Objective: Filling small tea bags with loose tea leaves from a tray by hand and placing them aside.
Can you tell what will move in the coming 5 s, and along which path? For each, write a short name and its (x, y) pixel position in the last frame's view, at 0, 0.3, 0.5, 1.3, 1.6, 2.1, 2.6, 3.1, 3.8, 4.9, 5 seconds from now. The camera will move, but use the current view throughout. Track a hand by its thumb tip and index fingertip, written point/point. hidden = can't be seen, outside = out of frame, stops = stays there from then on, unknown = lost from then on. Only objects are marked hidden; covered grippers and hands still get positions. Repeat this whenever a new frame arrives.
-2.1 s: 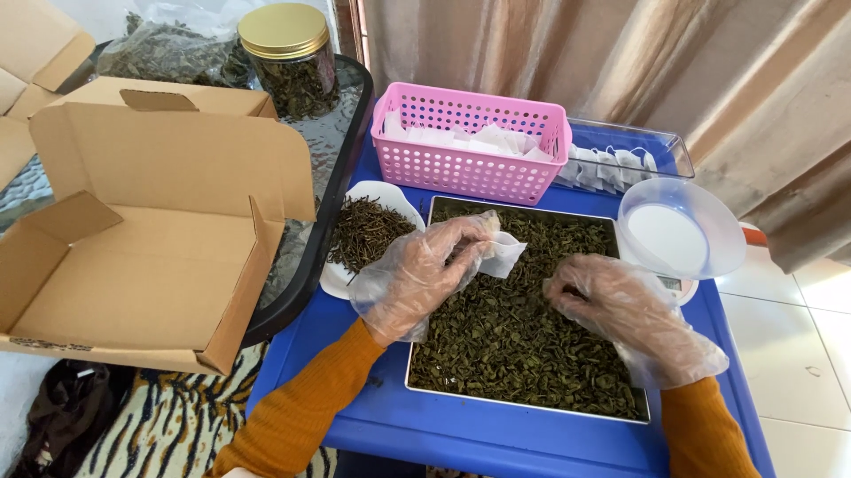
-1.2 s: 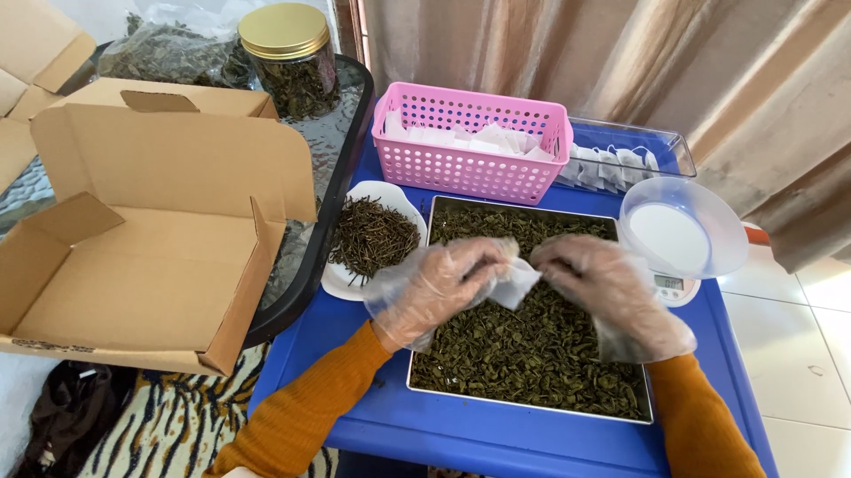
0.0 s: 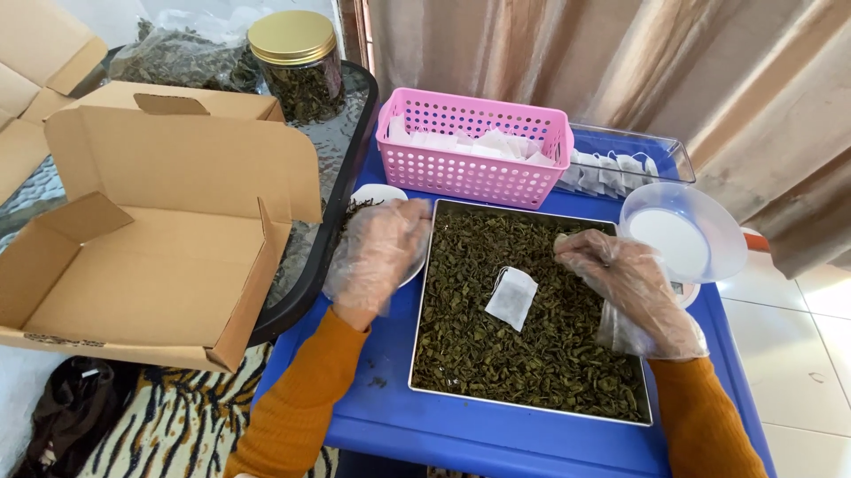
small white drawstring tea bag: (511, 297) (511, 297) (511, 297) (508, 296) (501, 258) (501, 255) (518, 284) (510, 289) (507, 288) (491, 251) (491, 252)
left hand: (420, 224)/(418, 229) (436, 230)/(432, 240) (470, 237)/(483, 243) (512, 273)/(511, 272) (494, 254)/(499, 251) (490, 242)/(490, 235) (512, 271)/(514, 267) (504, 277)/(504, 272) (503, 280)/(507, 276) (485, 238)/(480, 229) (485, 236)/(480, 228)
right hand: (559, 255)/(558, 246) (574, 251)/(562, 249) (577, 253)/(564, 246) (526, 285)/(526, 271) (551, 283)/(543, 272) (518, 305)/(518, 294) (550, 264)/(554, 258) (516, 276)/(524, 266) (520, 289)/(516, 279) (500, 310)/(491, 290) (490, 326)/(489, 304)

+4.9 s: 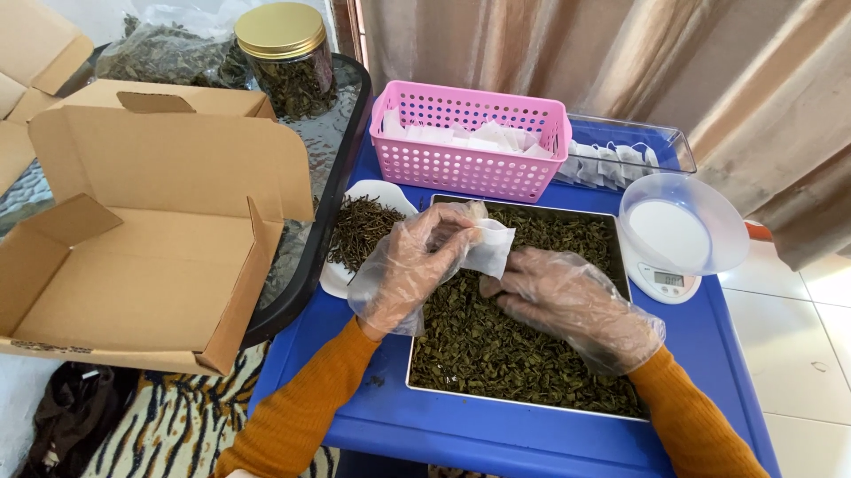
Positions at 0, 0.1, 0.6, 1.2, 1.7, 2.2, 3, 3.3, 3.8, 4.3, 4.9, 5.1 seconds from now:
small white drawstring tea bag: (488, 248) (488, 249) (492, 251) (507, 276) (512, 290) (513, 292) (508, 292) (512, 295) stops
left hand: (482, 235)/(477, 226) (481, 233)/(476, 225) (486, 236)/(479, 227) (498, 265)/(499, 256) (503, 279)/(504, 273) (506, 281)/(507, 274) (514, 303)/(514, 262) (513, 302)/(517, 268) (510, 284)/(512, 273) (507, 281)/(510, 271) (512, 276)/(516, 268) (514, 278)/(517, 266)
right hand: (498, 308)/(489, 288) (488, 324)/(487, 302) (520, 288)/(512, 277) (548, 275)/(539, 264) (532, 282)/(524, 272) (523, 294)/(519, 273) (524, 295)/(524, 280) (525, 296)/(526, 283) (527, 294)/(529, 282) (524, 301)/(530, 294) (523, 287)/(521, 277) (539, 278)/(531, 271)

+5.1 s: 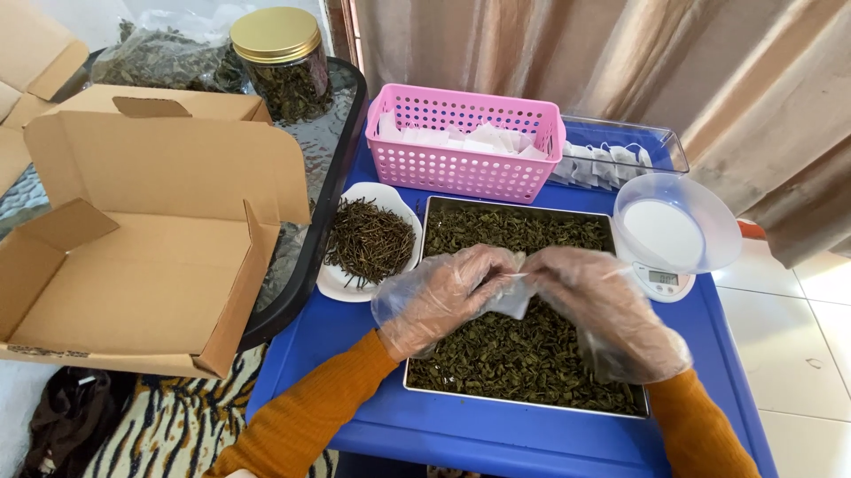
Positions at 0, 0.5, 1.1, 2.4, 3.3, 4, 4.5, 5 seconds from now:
small white drawstring tea bag: (511, 296) (677, 217) (667, 228) (667, 228) (667, 228) (658, 220) (521, 259) (527, 261)
left hand: (510, 277)/(513, 265) (506, 313)/(515, 258) (505, 313)/(517, 256) (540, 253)/(536, 231) (513, 264)/(534, 229) (519, 270)/(535, 228) (521, 281)/(519, 225) (520, 268)/(533, 235)
right hand: (535, 277)/(527, 271) (705, 191)/(696, 191) (603, 232)/(576, 207) (526, 280)/(528, 267) (699, 208)/(703, 203) (673, 206)/(685, 208) (544, 256)/(548, 245) (554, 263)/(555, 250)

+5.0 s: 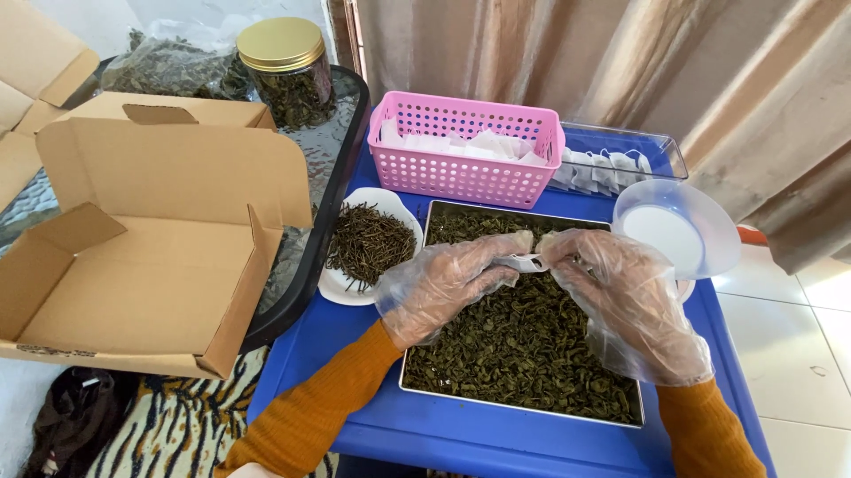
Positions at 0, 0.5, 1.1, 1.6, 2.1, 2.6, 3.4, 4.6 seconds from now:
small white drawstring tea bag: (520, 263) (517, 263) (510, 262) (509, 259) (506, 250) (503, 265) stops
left hand: (515, 270)/(528, 238) (526, 267)/(529, 240) (517, 267)/(521, 231) (525, 262)/(516, 238) (518, 260)/(510, 223) (532, 274)/(526, 238) (514, 272)/(514, 249) (512, 280)/(513, 245)
right hand: (549, 265)/(551, 253) (556, 281)/(554, 255) (519, 275)/(528, 250) (530, 266)/(541, 255) (546, 256)/(546, 241) (526, 285)/(533, 263) (510, 294)/(528, 257) (515, 271)/(521, 255)

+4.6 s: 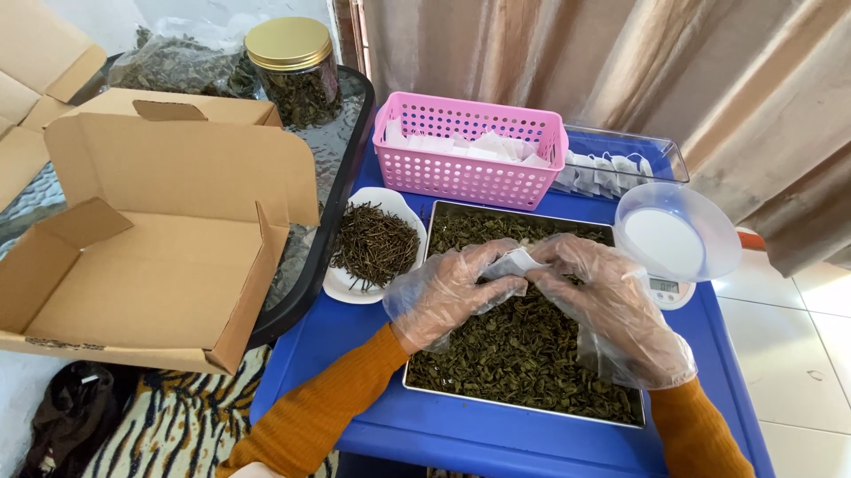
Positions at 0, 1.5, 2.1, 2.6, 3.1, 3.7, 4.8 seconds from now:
small white drawstring tea bag: (511, 266) (675, 228) (668, 234) stops
left hand: (516, 280)/(517, 246) (506, 270)/(519, 229) (531, 318)/(523, 247) (506, 307)/(526, 255) (518, 336)/(520, 249) (517, 270)/(533, 237) (505, 268)/(530, 238)
right hand: (520, 272)/(525, 255) (707, 213)/(700, 198) (566, 313)/(551, 268) (534, 316)/(525, 263) (523, 336)/(525, 260) (547, 302)/(537, 263) (665, 219)/(674, 219)

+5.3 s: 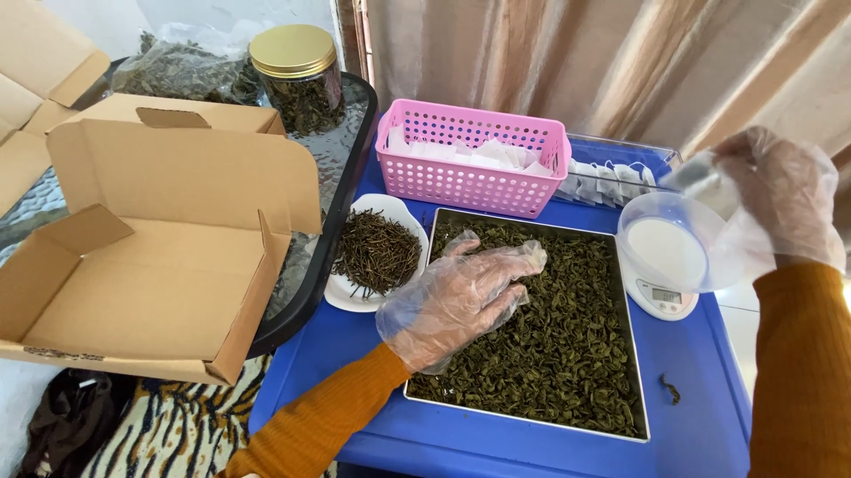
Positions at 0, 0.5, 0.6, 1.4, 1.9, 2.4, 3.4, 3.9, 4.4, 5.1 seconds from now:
small white drawstring tea bag: (690, 174) (607, 146) (595, 153) hidden hidden hidden hidden hidden hidden hidden
left hand: (512, 286)/(539, 257) (497, 287)/(515, 250) (505, 291)/(524, 255) (524, 291)/(540, 261) (526, 289)/(533, 247) (499, 312)/(517, 249) (490, 289)/(515, 262) (505, 306)/(508, 295) (519, 295)/(515, 276) (513, 284)/(518, 277)
right hand: (719, 154)/(717, 158) (604, 147)/(610, 145) (608, 132)/(605, 135) (583, 148)/(578, 141) (508, 340)/(528, 262) (549, 286)/(550, 248) (549, 312)/(539, 276) (550, 309)/(539, 294) (549, 309)/(549, 302) (551, 296)/(547, 281)

